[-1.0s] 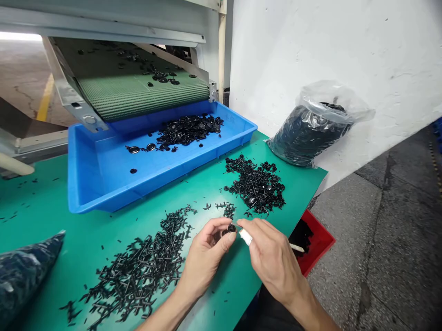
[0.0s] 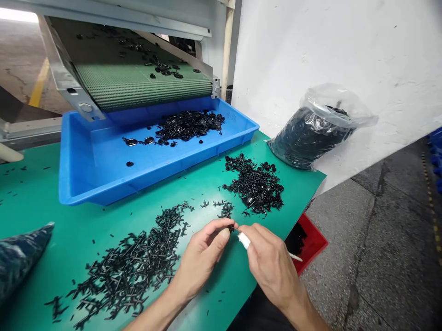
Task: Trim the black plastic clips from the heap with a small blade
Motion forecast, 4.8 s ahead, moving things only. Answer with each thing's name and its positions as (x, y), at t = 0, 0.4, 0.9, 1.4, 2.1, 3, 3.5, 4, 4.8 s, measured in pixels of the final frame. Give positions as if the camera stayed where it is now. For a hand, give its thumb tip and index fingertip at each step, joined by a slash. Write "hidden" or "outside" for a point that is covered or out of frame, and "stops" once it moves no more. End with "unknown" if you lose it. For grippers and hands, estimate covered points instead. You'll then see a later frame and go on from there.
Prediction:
small white-handled blade: (267, 244) (268, 241) (265, 248) (261, 235) (258, 224) (265, 238) (276, 227) (282, 226) (264, 214)
round black plastic clip: (231, 228) (231, 229) (229, 229) (224, 223) (225, 221) (221, 222) (215, 219) hidden hidden
left hand: (229, 229)/(233, 223) (229, 229)/(235, 223) (231, 229)/(235, 222) (227, 225)/(227, 216) (224, 220)/(228, 217) (223, 221)/(222, 216) (217, 216)/(221, 208) (216, 214)/(218, 221) (211, 212)/(219, 215)
right hand: (254, 239)/(236, 237) (251, 237)/(236, 234) (247, 237)/(239, 248) (249, 225)/(236, 229) (246, 217)/(232, 203) (238, 232)/(231, 241) (260, 219)/(245, 217) (267, 213)/(255, 213) (247, 208)/(238, 210)

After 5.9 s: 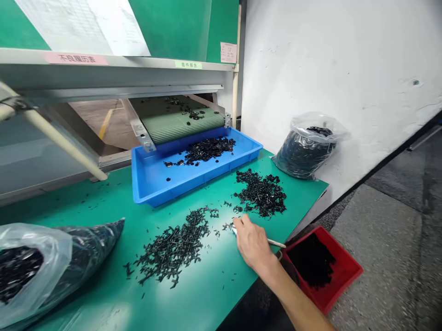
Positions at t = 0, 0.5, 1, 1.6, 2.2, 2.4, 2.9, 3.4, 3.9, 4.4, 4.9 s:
small white-handled blade: (257, 237) (260, 221) (260, 233) (270, 234) (273, 241) (275, 239) (273, 240) (265, 246) (267, 232) (268, 226) (259, 235)
right hand: (245, 225)/(241, 227) (245, 210)/(240, 211) (249, 228)/(236, 225) (261, 233)/(244, 219) (265, 236)/(248, 229) (266, 235)/(250, 228) (257, 234)/(248, 234) (254, 239)/(248, 247) (254, 225)/(241, 214) (254, 219)/(245, 219) (245, 232)/(236, 230)

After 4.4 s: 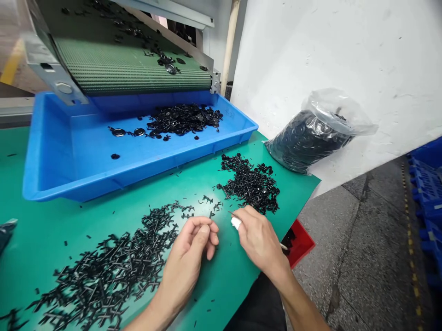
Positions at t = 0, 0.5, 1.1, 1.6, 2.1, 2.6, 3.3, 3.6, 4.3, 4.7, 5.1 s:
small white-handled blade: (259, 232) (248, 245) (256, 246) (257, 253) (250, 249) (248, 194) (254, 236) (257, 246) (257, 245) (273, 229) (272, 204)
left hand: (208, 223)/(214, 226) (203, 222)/(205, 221) (217, 227)/(218, 222) (220, 231)/(218, 224) (221, 232)/(222, 227) (205, 222)/(212, 219) (213, 223)/(216, 215) (215, 226)/(216, 220) (214, 226)/(212, 224) (212, 221)/(212, 219) (212, 220)/(214, 224)
right hand: (241, 223)/(229, 221) (229, 240)/(217, 238) (246, 240)/(226, 225) (235, 241)/(222, 240) (234, 239)/(229, 253) (229, 187)/(224, 189) (241, 233)/(219, 217) (238, 239)/(222, 229) (245, 232)/(235, 238) (259, 213)/(250, 209) (255, 192)/(247, 190)

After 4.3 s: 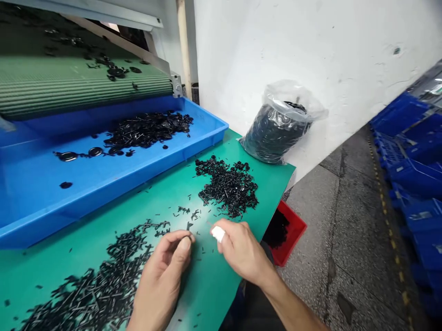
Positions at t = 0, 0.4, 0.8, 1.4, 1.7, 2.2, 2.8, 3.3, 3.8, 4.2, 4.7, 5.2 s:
small white-handled blade: (240, 246) (255, 225) (252, 201) (252, 232) (248, 245) (252, 252) (239, 240) (242, 242) (245, 252) (251, 249) (254, 248) (245, 253)
round black plastic clip: hidden hidden (227, 226) (228, 225) (223, 243) (214, 233) (208, 231) (209, 237) (210, 239) (209, 239) (212, 238) (214, 240)
left hand: (191, 238)/(192, 236) (186, 234)/(188, 232) (185, 234)/(190, 236) (193, 235)/(197, 234) (226, 247)/(226, 236) (213, 236)/(215, 229) (185, 224)/(191, 237) (203, 226)/(213, 233) (210, 234)/(216, 231) (209, 234)/(213, 231) (209, 233)/(214, 231) (213, 238)/(214, 237)
right hand: (227, 236)/(217, 245) (240, 213)/(232, 211) (233, 193)/(226, 192) (236, 228)/(224, 230) (225, 245)/(225, 242) (240, 246)/(221, 237) (221, 237)/(208, 233) (228, 234)/(209, 235) (230, 242)/(208, 235) (239, 243)/(221, 237) (230, 244)/(218, 245) (233, 242)/(228, 254)

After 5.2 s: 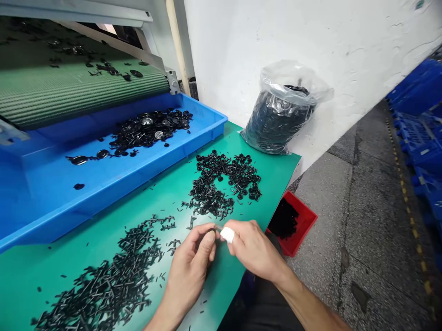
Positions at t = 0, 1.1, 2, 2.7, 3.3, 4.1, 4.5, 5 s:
small white-handled blade: (247, 245) (243, 236) (252, 244) (247, 243) (243, 250) (258, 217) (250, 216) (245, 232)
left hand: (214, 231)/(216, 230) (210, 226)/(213, 225) (215, 229)/(214, 220) (211, 226)/(211, 224) (210, 228)/(206, 227) (200, 220)/(203, 218) (199, 219)/(207, 234) (210, 228)/(211, 218)
right hand: (235, 234)/(231, 246) (232, 228)/(208, 229) (232, 235)/(218, 228) (226, 235)/(212, 235) (225, 239)/(209, 227) (242, 209)/(230, 211) (235, 207)/(219, 206) (234, 229)/(211, 220)

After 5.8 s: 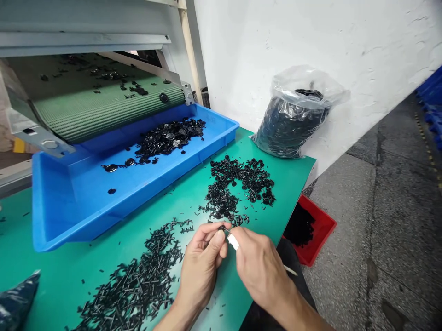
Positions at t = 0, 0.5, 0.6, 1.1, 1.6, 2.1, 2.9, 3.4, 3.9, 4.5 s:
small white-handled blade: (261, 252) (263, 220) (258, 214) (257, 227) (260, 239) (265, 247) (271, 214) (259, 211) (260, 235) (267, 245)
round black plastic clip: hidden hidden hidden hidden hidden hidden hidden (236, 210) (221, 227) (225, 230)
left hand: (224, 230)/(225, 227) (214, 222)/(219, 217) (212, 222)/(220, 219) (219, 224)/(226, 227) (221, 226)/(226, 219) (222, 227)/(226, 225) (221, 226)/(225, 222) (216, 222)/(226, 230) (221, 227)/(225, 228) (228, 230)/(229, 233)
right hand: (241, 240)/(231, 250) (247, 210)/(235, 208) (242, 209)/(229, 208) (243, 223)/(230, 224) (250, 237)/(227, 215) (243, 238)/(234, 244) (253, 204)/(242, 206) (247, 202)/(235, 205) (248, 231)/(227, 217) (241, 239)/(229, 234)

